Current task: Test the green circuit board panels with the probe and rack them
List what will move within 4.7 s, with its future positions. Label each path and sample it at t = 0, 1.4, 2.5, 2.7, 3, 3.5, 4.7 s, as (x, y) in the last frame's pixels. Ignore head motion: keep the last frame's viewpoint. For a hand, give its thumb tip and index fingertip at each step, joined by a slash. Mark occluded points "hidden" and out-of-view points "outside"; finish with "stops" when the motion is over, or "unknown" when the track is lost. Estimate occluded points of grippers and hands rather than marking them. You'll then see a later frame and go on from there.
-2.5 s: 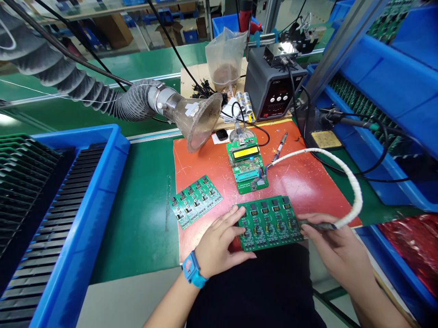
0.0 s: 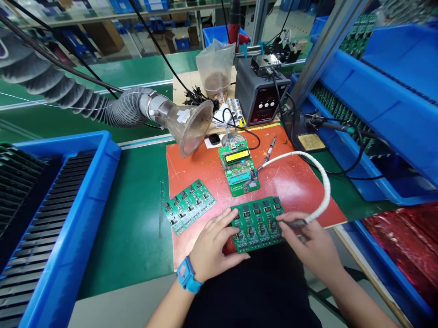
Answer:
test probe with white wrapped cable: (296, 223) (295, 219) (295, 219) (295, 220) (295, 219) (295, 220) (285, 230)
right hand: (283, 224)/(283, 221) (283, 222)/(283, 218) (283, 223)/(282, 219) (283, 223)/(283, 219) (283, 223)/(282, 218) (283, 224)/(283, 220) (274, 230)/(272, 226)

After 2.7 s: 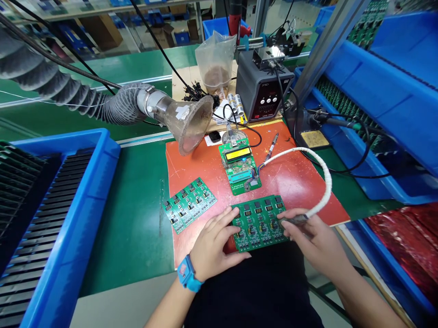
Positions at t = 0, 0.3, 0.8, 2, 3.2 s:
test probe with white wrapped cable: (297, 219) (297, 219) (298, 220) (287, 230) (285, 228)
right hand: (285, 222)/(285, 218) (285, 222)/(284, 217) (285, 223)/(285, 219) (275, 229)/(274, 225) (272, 228)/(272, 223)

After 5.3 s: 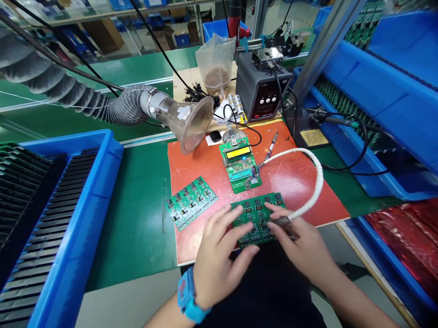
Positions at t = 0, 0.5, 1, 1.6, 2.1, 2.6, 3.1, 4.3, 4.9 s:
test probe with white wrapped cable: (282, 221) (281, 220) (283, 220) (283, 221) (284, 222) (290, 223) (277, 227) (273, 224) (273, 223)
right hand: (272, 224)/(270, 219) (270, 226)/(272, 220) (270, 226)/(272, 220) (271, 225)/(272, 219) (272, 225)/(273, 220) (275, 224)/(277, 220) (265, 229)/(265, 226) (261, 225)/(261, 221) (261, 225)/(261, 220)

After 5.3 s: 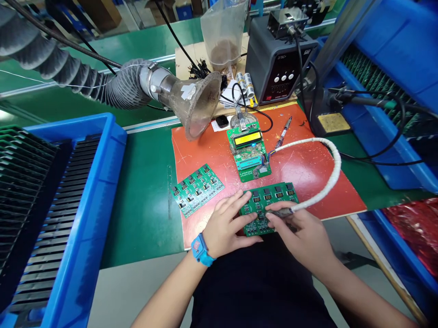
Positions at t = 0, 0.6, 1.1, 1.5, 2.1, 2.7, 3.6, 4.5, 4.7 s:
test probe with white wrapped cable: (282, 212) (283, 212) (283, 212) (283, 212) (286, 216) (273, 221) stops
right hand: (270, 214)/(270, 209) (270, 214)/(270, 210) (270, 214)/(270, 209) (270, 214)/(270, 210) (270, 216)/(271, 211) (260, 220)/(259, 218) stops

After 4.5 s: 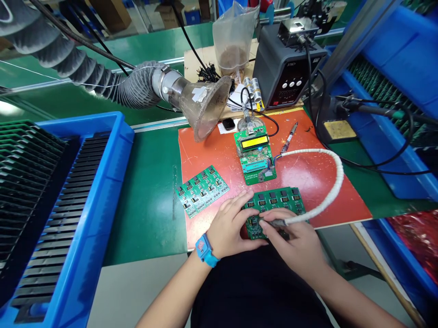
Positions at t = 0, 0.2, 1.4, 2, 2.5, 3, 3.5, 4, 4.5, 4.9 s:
test probe with white wrapped cable: (277, 223) (277, 223) (276, 223) (325, 215) (329, 209) (326, 212) (325, 212) (326, 213) (322, 214) (321, 212)
green circuit board panel: (274, 212) (274, 212) (273, 213) (249, 205) (204, 191) stops
left hand: (265, 241)/(259, 213) (265, 241)/(259, 212) (264, 239)/(259, 201) (241, 235)/(229, 197) (220, 219)/(210, 194) (257, 242)/(258, 213) (259, 243)/(257, 213) (261, 249)/(258, 216) (259, 248)/(252, 220) (258, 247)/(249, 220)
right hand: (266, 221)/(265, 221) (266, 220)/(265, 221) (265, 220)/(264, 220) (306, 216)/(305, 208) (314, 211)/(315, 204) (311, 212)/(309, 207) (310, 213)/(309, 210) (310, 214)/(310, 210) (310, 213)/(306, 209) (310, 212)/(304, 209)

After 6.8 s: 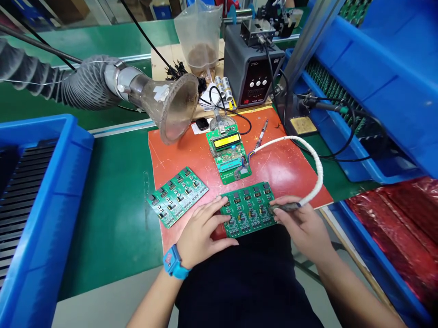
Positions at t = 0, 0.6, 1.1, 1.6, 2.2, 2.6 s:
test probe with white wrapped cable: (290, 207) (287, 206) (284, 207) (284, 208) (280, 207) (281, 206)
right hand: (278, 209)/(277, 204) (275, 209)/(273, 205) (272, 209)/(272, 207) (272, 210)/(269, 207) stops

